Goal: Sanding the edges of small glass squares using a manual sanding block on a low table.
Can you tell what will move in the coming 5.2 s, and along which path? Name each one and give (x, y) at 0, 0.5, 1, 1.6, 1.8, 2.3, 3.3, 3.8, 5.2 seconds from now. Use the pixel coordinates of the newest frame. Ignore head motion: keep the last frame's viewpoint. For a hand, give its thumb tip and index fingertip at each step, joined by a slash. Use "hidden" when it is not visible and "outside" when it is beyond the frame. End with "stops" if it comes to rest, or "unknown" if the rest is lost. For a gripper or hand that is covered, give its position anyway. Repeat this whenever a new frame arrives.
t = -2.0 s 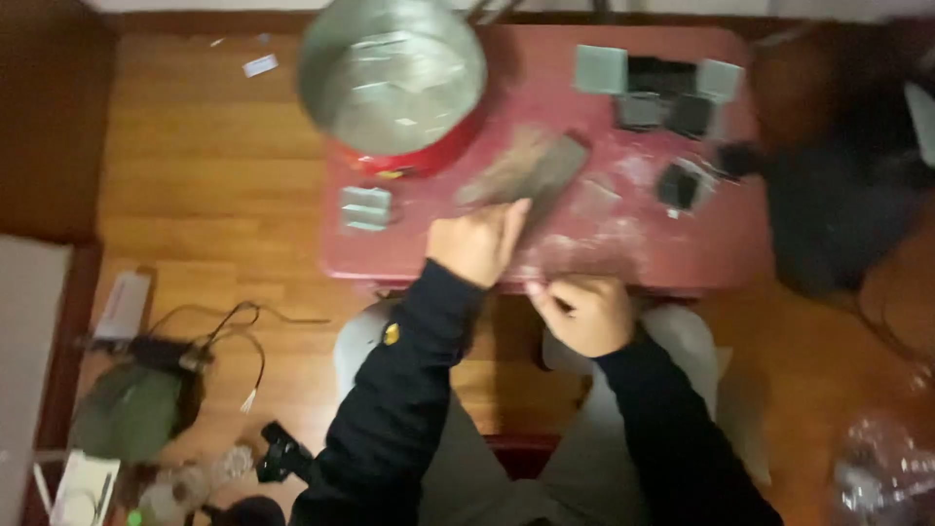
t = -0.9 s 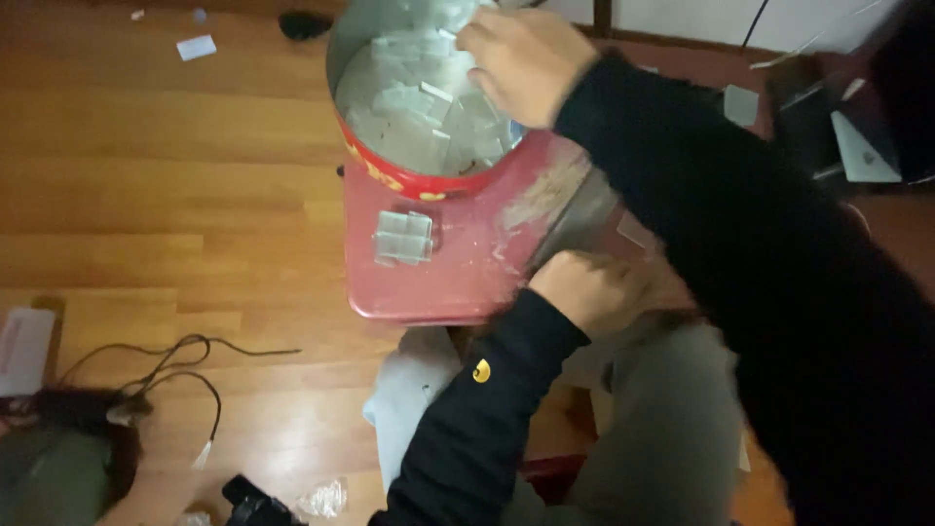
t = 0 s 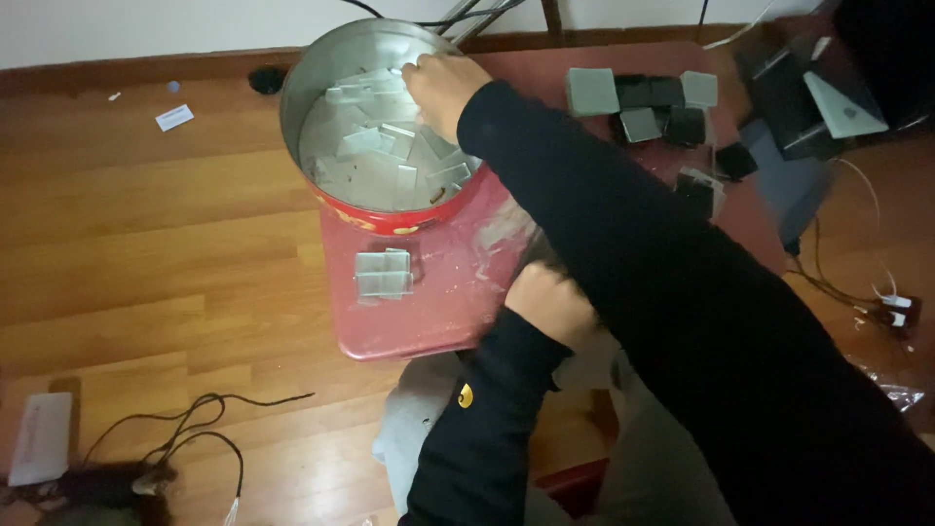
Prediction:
small clear glass square: (424, 99) (615, 142) (554, 231) (588, 224) (590, 220) (565, 219) (557, 202) (553, 198) (552, 214)
left hand: (603, 298)/(586, 299) (521, 234)/(515, 272) (547, 285)/(503, 247) (526, 277)/(495, 254) (525, 281)/(496, 255) (522, 281)/(500, 254) (523, 285)/(493, 260) (513, 284)/(480, 260) (509, 272)/(475, 254)
right hand: (425, 109)/(415, 80) (586, 147)/(597, 132) (576, 259)/(555, 230) (611, 218)/(580, 221) (613, 216)/(585, 216) (573, 240)/(567, 217) (560, 223)/(554, 200) (552, 221)/(552, 199) (549, 227)/(553, 208)

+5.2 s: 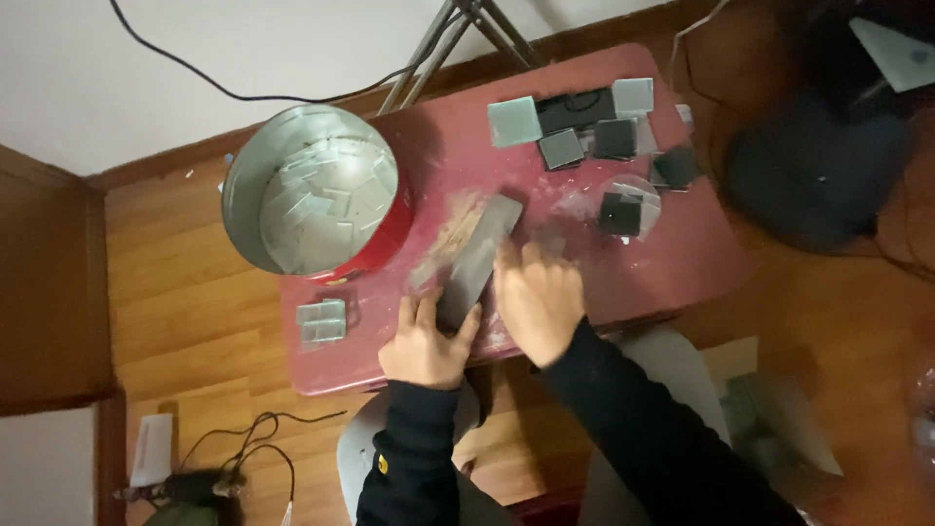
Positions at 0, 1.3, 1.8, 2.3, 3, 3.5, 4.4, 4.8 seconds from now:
small clear glass square: (504, 248) (495, 242) (494, 247) (490, 245) (491, 236) (499, 231) (492, 223) (493, 246)

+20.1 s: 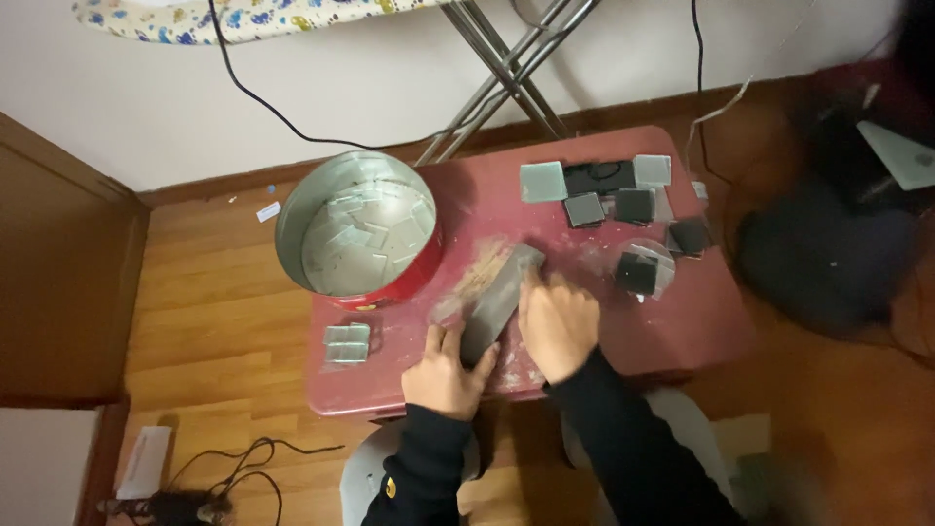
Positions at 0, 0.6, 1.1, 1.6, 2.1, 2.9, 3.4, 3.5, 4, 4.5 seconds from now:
right hand: (525, 288)/(531, 271) (528, 290)/(532, 268) (532, 287)/(534, 267) (530, 285)/(534, 272) (534, 284)/(539, 272) (537, 287)/(550, 290) (535, 285)/(545, 283) (539, 287)/(548, 286) (527, 285)/(537, 272) (518, 269)/(522, 265)

